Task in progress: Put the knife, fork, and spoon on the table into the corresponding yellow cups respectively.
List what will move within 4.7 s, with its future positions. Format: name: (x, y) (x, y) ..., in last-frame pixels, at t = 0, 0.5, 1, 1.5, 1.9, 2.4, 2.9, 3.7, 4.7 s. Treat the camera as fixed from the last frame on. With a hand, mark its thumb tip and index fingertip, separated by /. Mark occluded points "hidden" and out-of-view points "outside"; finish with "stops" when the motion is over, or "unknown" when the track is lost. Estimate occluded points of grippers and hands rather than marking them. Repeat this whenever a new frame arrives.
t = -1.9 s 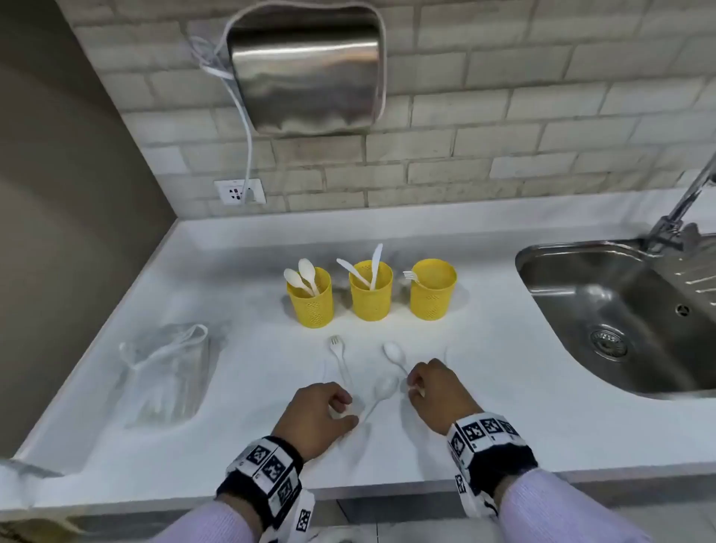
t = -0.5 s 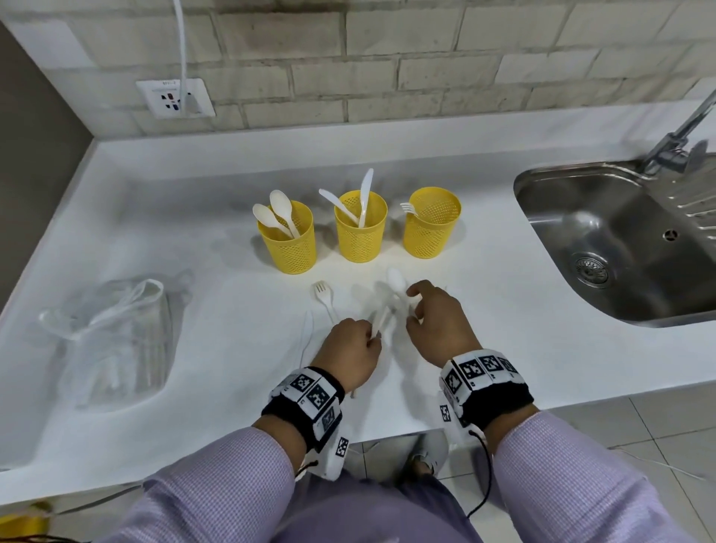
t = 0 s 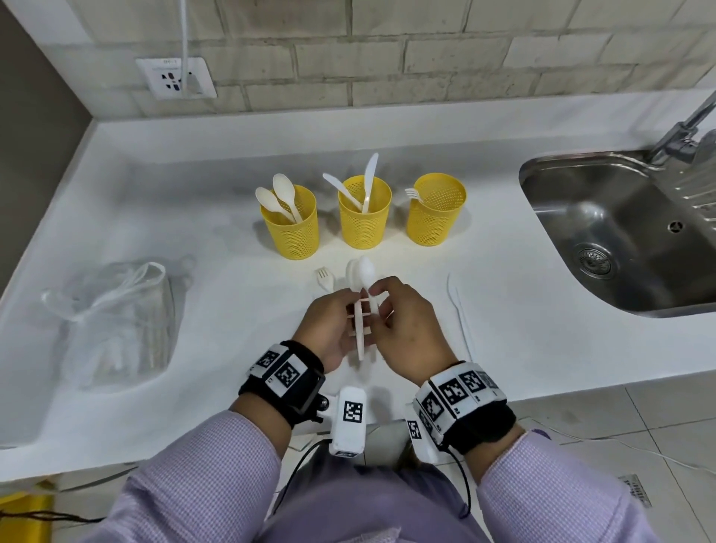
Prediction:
white plastic spoon: (357, 300) (343, 299) (270, 298) (296, 314) (286, 302) (295, 292) (290, 291) (265, 290) (327, 222)
white plastic spoon: (369, 287) (345, 298) (272, 297) (298, 313) (288, 301) (297, 291) (293, 290) (268, 289) (323, 226)
white plastic fork: (326, 281) (326, 281) (326, 281) (326, 281) (326, 281) (326, 281) (326, 281) (323, 287) (482, 120)
white plastic knife: (302, 330) (302, 330) (302, 330) (305, 325) (310, 318) (336, 315) (328, 313) (302, 307) (368, 233)
white plastic knife: (460, 312) (460, 312) (460, 312) (422, 294) (389, 301) (338, 315) (326, 312) (298, 305) (386, 217)
left hand: (361, 299)/(375, 301) (342, 288)/(358, 303) (294, 318)/(274, 323) (302, 349)/(293, 339) (309, 332)/(289, 334) (339, 323)/(299, 319) (328, 323)/(298, 316) (303, 317)/(273, 316) (356, 254)/(331, 255)
right hand: (377, 315)/(368, 293) (379, 307)/(371, 292) (455, 312)/(473, 302) (423, 307)/(428, 292) (397, 307)/(392, 295) (345, 313)/(345, 302) (344, 309)/(331, 295) (342, 292)/(343, 288) (467, 135)/(474, 131)

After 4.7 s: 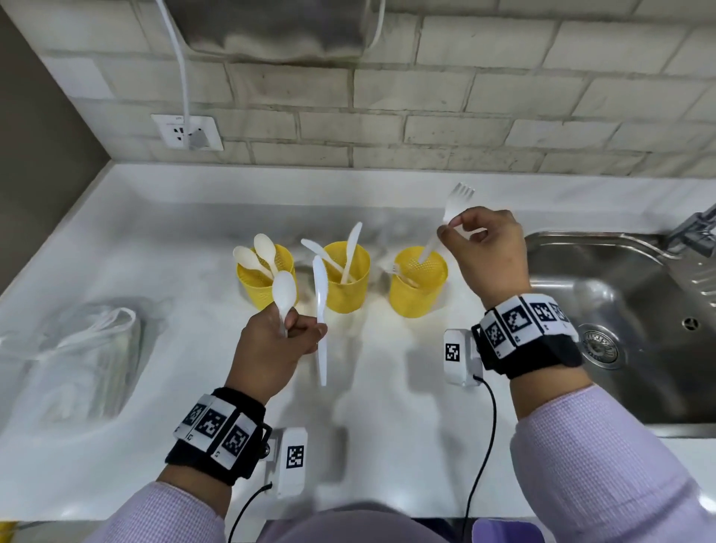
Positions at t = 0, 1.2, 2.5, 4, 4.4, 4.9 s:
white plastic spoon: (284, 300) (310, 278) (268, 286) (265, 292) (276, 279) (230, 230)
white plastic spoon: (285, 299) (311, 277) (270, 285) (270, 289) (280, 273) (286, 215)
white plastic fork: (445, 222) hidden (399, 269) stops
white plastic knife: (321, 319) (350, 293) (310, 301) (324, 254) stops
white plastic knife: (323, 319) (352, 293) (315, 301) (330, 249) stops
left hand: (317, 330)/(287, 331) (351, 302)/(334, 306) (308, 310)/(275, 308) (263, 281)/(272, 297) (274, 263)/(287, 284) (221, 221)/(218, 212)
right hand: (441, 225)/(447, 224) (373, 255)/(376, 242) (308, 280)/(312, 268) (342, 245)/(337, 227) (276, 253)/(272, 248) (287, 179)/(275, 178)

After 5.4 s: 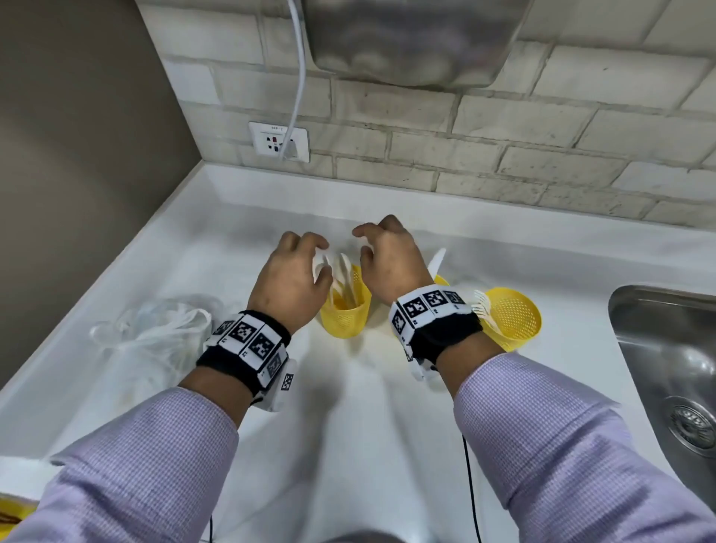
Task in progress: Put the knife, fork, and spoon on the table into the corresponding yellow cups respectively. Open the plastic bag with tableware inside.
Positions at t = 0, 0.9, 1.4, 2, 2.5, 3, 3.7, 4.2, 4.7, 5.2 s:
clear plastic bag of tableware: (157, 347) (157, 347) (147, 348) (273, 403) (403, 449) (439, 477) (435, 481) (447, 484) (461, 481) (494, 516)
left hand: (326, 265)/(325, 244) (134, 391)/(100, 393) (171, 368)/(117, 353) (291, 432)/(248, 406) (411, 489)/(373, 439) (381, 416)/(389, 404) (395, 420)/(396, 418) (392, 429)/(395, 384) (398, 395)/(391, 399) (406, 369)/(413, 378)
right hand: (369, 248)/(354, 232) (214, 389)/(218, 338) (171, 362)/(190, 322) (295, 403)/(305, 367) (420, 453)/(422, 403) (463, 456)/(463, 431) (469, 458)/(467, 463) (497, 479)/(499, 433) (527, 435)/(526, 451) (571, 466)/(567, 470)

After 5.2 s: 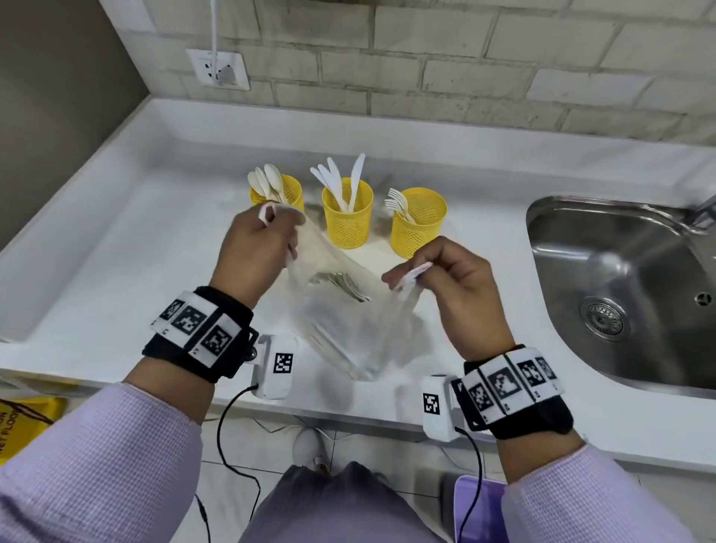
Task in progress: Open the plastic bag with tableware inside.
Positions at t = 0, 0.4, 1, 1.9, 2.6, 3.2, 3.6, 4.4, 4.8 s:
clear plastic bag of tableware: (350, 308) (355, 313) (354, 322) (344, 316) (343, 318) (342, 319) (341, 315) (343, 319) (344, 324)
left hand: (293, 218)/(303, 229) (293, 207)/(278, 175) (309, 264)/(304, 279) (265, 268)/(275, 275) (277, 259)/(278, 283) (284, 310)/(279, 317) (287, 320)/(293, 300) (274, 257)/(285, 274) (291, 319)/(266, 317)
right hand: (414, 275)/(409, 277) (410, 252)/(413, 263) (423, 301)/(431, 313) (416, 294)/(408, 292) (411, 275)/(404, 294) (399, 330)/(399, 333) (397, 334)/(397, 307) (411, 283)/(403, 296) (395, 324)/(413, 328)

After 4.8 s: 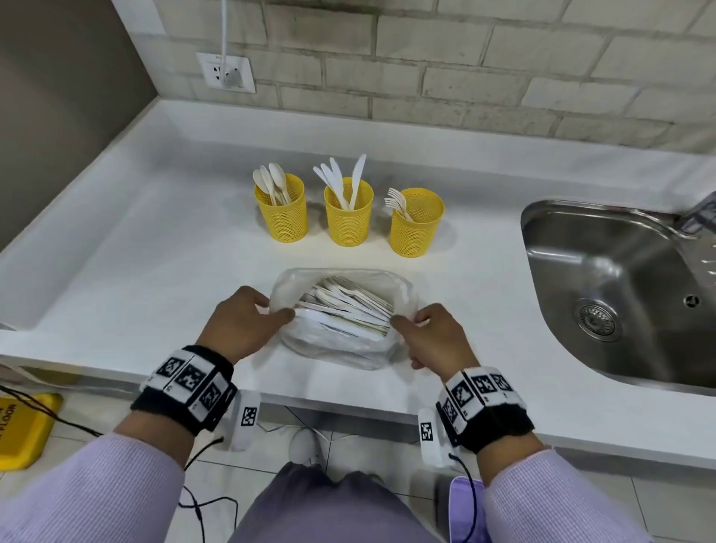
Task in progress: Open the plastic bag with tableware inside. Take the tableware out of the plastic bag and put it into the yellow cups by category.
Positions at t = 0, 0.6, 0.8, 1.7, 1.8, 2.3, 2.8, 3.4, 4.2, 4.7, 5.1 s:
clear plastic bag of tableware: (343, 316) (345, 316) (343, 316) (340, 310) (340, 310) (339, 311) (318, 303) (314, 303) (293, 281) stops
left hand: (293, 310)/(268, 308) (286, 319)/(299, 314) (286, 278)/(275, 273) (284, 262)/(296, 266) (274, 263)/(290, 259) (321, 319)/(274, 309) (322, 324)/(316, 315) (316, 307)/(287, 306) (295, 292)/(285, 285) (295, 289)/(277, 288) (289, 281)/(278, 283)
right hand: (393, 316)/(410, 321) (403, 352)/(397, 331) (407, 314)/(412, 300) (399, 283)/(391, 281) (408, 289)/(401, 280) (384, 314)/(389, 303) (346, 319)/(341, 306) (345, 310)/(365, 309) (334, 291)/(344, 291) stops

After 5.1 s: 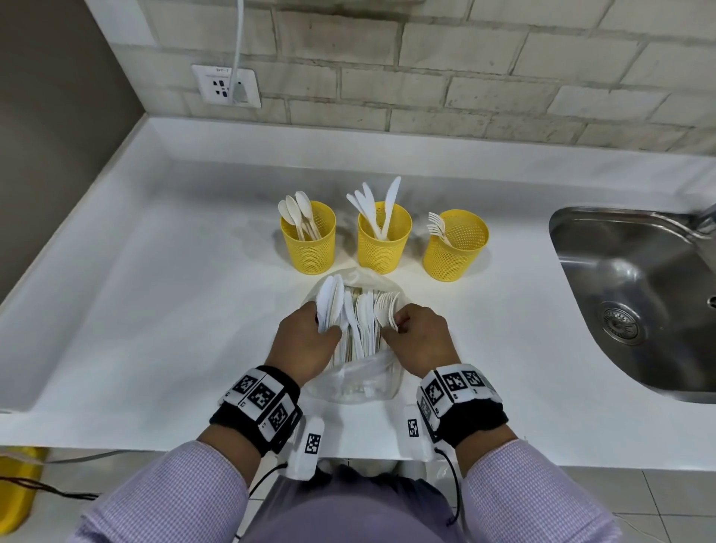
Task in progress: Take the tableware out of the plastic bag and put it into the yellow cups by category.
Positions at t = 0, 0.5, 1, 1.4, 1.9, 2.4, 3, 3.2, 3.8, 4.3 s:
bunch of white plastic cutlery: (329, 308) (340, 307) (343, 310) (314, 287) (319, 286) (347, 302) (313, 282) (309, 285) (303, 292) (316, 298)
left hand: (334, 326)/(326, 332) (348, 316)/(353, 317) (364, 319)/(360, 290) (326, 290)/(333, 292) (337, 288)/(333, 289) (378, 322)/(361, 313) (342, 293)/(334, 299) (331, 301)/(324, 309) (324, 304)/(325, 304) (330, 316)/(329, 317)
right hand: (386, 327)/(394, 327) (371, 309)/(379, 313) (364, 311)/(356, 303) (398, 313)/(375, 297) (365, 306)/(361, 299) (373, 274)/(363, 271) (380, 317)/(366, 323) (352, 316)/(374, 337) (336, 330)/(354, 340) (348, 325)/(359, 327)

